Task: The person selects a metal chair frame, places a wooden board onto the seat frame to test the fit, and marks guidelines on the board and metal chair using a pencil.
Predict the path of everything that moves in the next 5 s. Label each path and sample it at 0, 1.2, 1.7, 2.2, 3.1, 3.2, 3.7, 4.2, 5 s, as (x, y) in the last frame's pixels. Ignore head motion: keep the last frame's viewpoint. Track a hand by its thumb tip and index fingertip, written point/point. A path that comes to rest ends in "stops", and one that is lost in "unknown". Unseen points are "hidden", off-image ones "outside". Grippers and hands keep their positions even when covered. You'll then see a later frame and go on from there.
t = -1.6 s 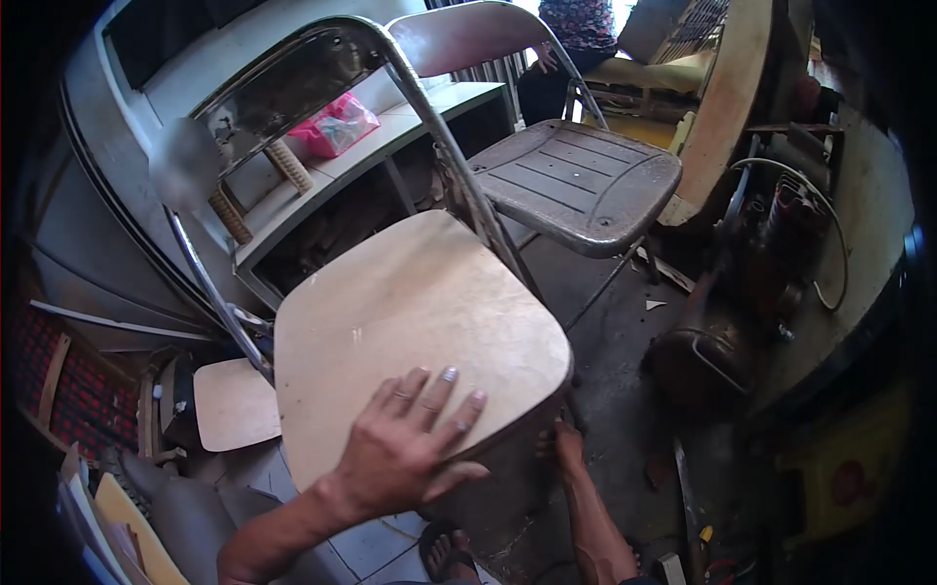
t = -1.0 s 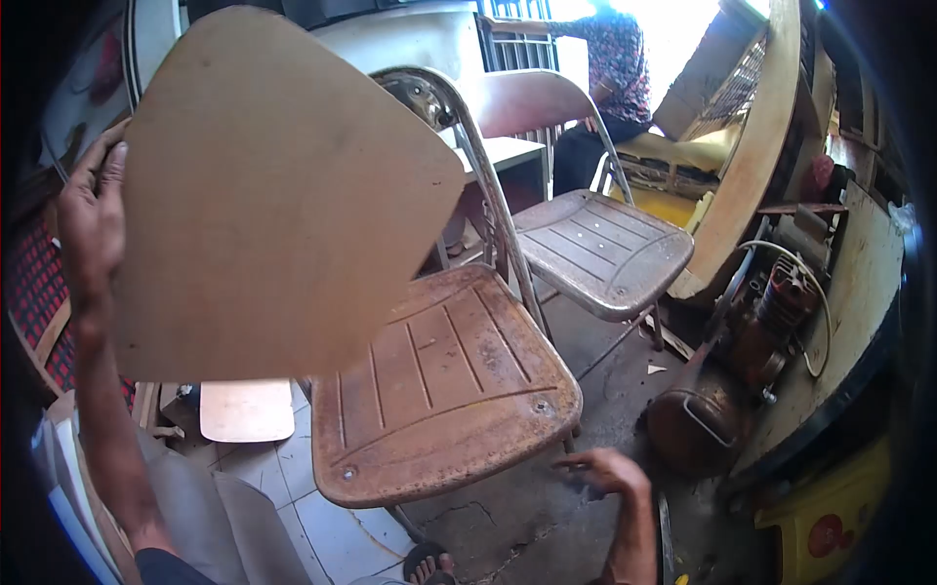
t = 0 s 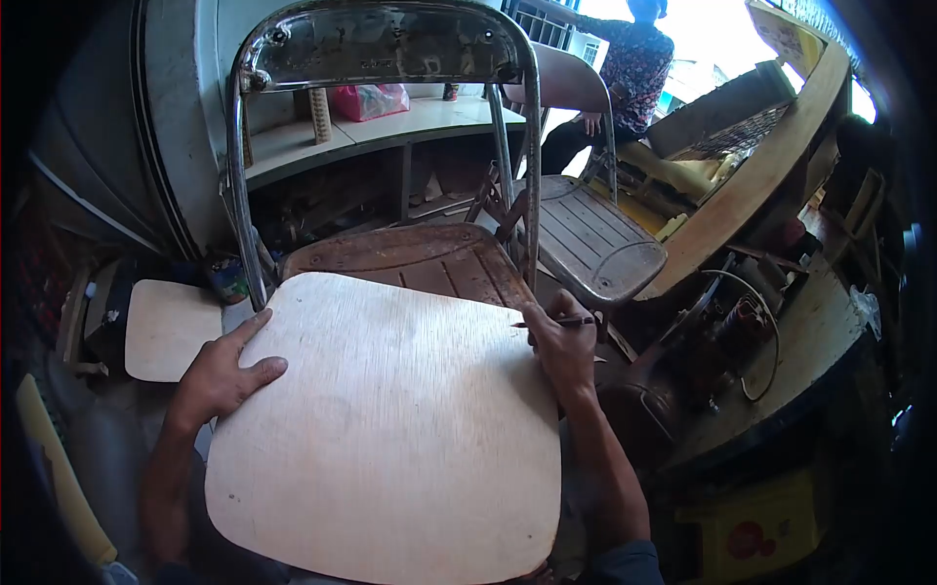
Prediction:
rounded plywood seat board: (385, 424) (388, 418) (388, 420) (391, 433) (372, 427) (372, 428) (372, 427) (370, 425) (419, 385)
dark pencil: (556, 322) (554, 331) (553, 332) (503, 298) (362, 287) (361, 288) (363, 288) (364, 276) (325, 398)
left hand: (284, 367)/(262, 313) (286, 366)/(264, 311) (286, 367)/(262, 314) (289, 377)/(283, 337) (302, 364)/(287, 341) (301, 363)/(286, 340) (303, 365)/(287, 342) (300, 355)/(283, 324) (339, 301)/(333, 299)
right hand: (528, 307)/(535, 326) (532, 322)/(545, 332) (533, 321)/(547, 331) (452, 282)/(467, 301) (337, 290)/(355, 298) (337, 291)/(356, 297) (339, 290)/(359, 297) (336, 275)/(355, 286) (285, 399)/(315, 408)

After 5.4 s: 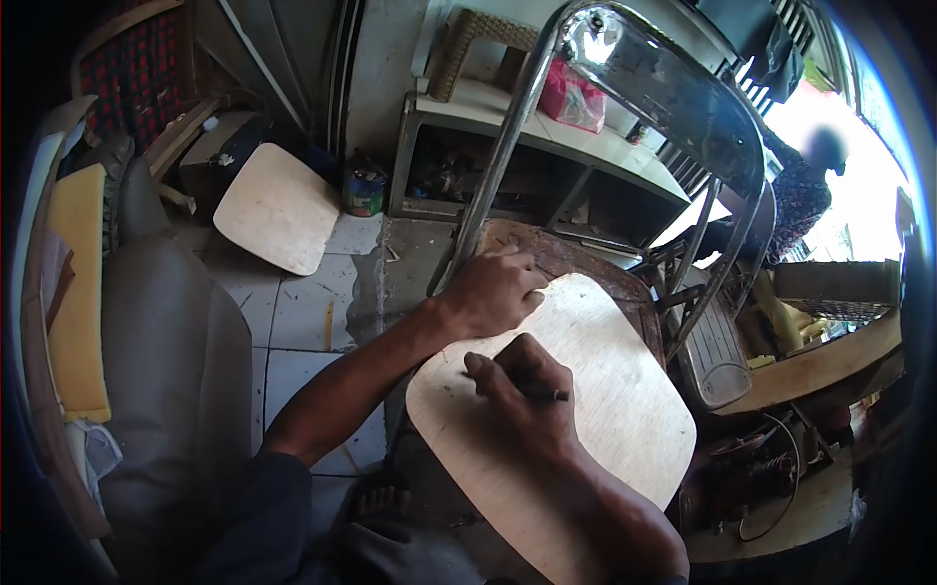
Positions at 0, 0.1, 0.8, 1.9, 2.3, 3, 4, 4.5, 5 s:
rounded plywood seat board: (578, 409) (594, 408) (576, 382) (818, 310) (649, 458) (609, 386) (611, 398) (615, 394) (608, 385)
dark pencil: (527, 386) (555, 390) (708, 420) hidden (632, 524) (681, 452) (675, 463) stops
left hand: (538, 295)/(544, 284) (532, 293)/(541, 280) (437, 371)/(430, 316) unknown
right hand: (481, 361)/(495, 375) (518, 355)/(517, 364) (700, 404)/(697, 401) (856, 452)/(856, 416) (635, 513)/(625, 485) (680, 437)/(682, 420) (680, 445)/(682, 427) (680, 447)/(678, 430) (677, 446)/(675, 432)

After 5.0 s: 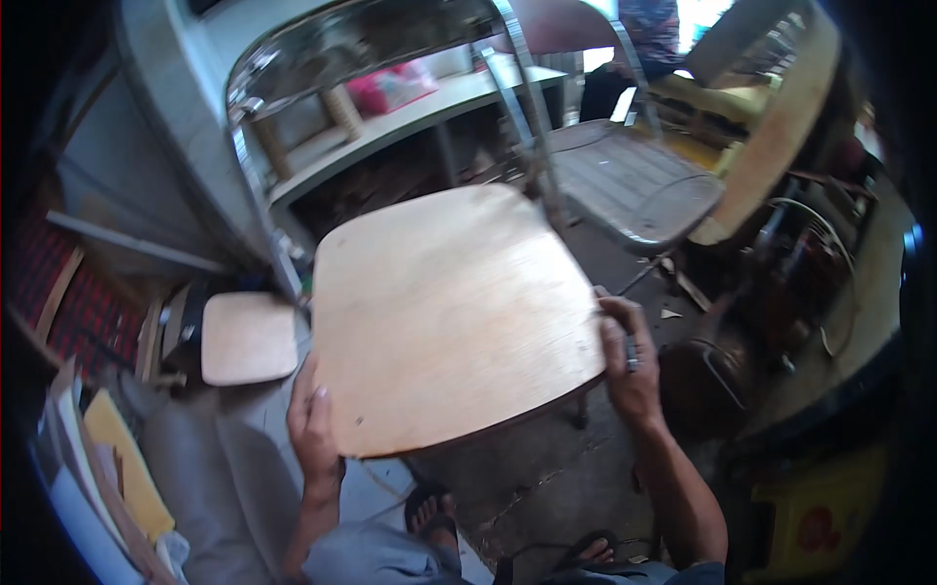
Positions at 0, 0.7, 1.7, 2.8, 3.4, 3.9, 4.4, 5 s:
rounded plywood seat board: (447, 314) (414, 318) (410, 314) (469, 310) (440, 317) (441, 323) (452, 326) (455, 324)
left hand: (321, 391)/(316, 356) (325, 389)/(314, 358) (321, 398)/(334, 378) (423, 208)/(416, 201) (418, 207)/(411, 213) (420, 208)/(419, 206) stops

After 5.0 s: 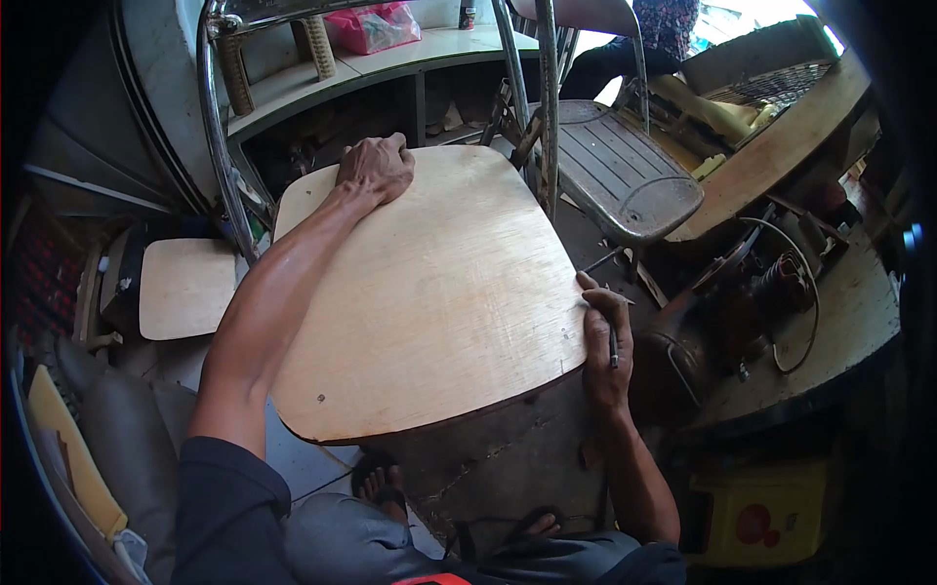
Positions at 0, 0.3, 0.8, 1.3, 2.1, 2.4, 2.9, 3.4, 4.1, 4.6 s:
rounded plywood seat board: (427, 292) (428, 290) (454, 294) (471, 298) (492, 297) (480, 284) (482, 251) hidden hidden hidden
dark pencil: (612, 336) (613, 338) (609, 337) (608, 338) (484, 390) (487, 367) (453, 297) (408, 314) (452, 327) (453, 332)
left hand: (406, 154)/(399, 155) (407, 152)/(399, 152) (588, 272)/(589, 263) (591, 256)/(563, 268) (580, 256)/(554, 254) (560, 228)/(539, 225) (508, 219)/(469, 215) (447, 123)/(461, 147) (445, 128)/(443, 138) (461, 199)/(427, 208)
right hand: (595, 312)/(585, 294) (598, 312)/(588, 296) (599, 313)/(592, 296) (598, 314)/(596, 294) (483, 388)/(489, 360) (487, 364)/(479, 346) (456, 309)/(454, 288) (403, 338)/(418, 306) (446, 330)/(458, 315) (449, 343)/(459, 318)

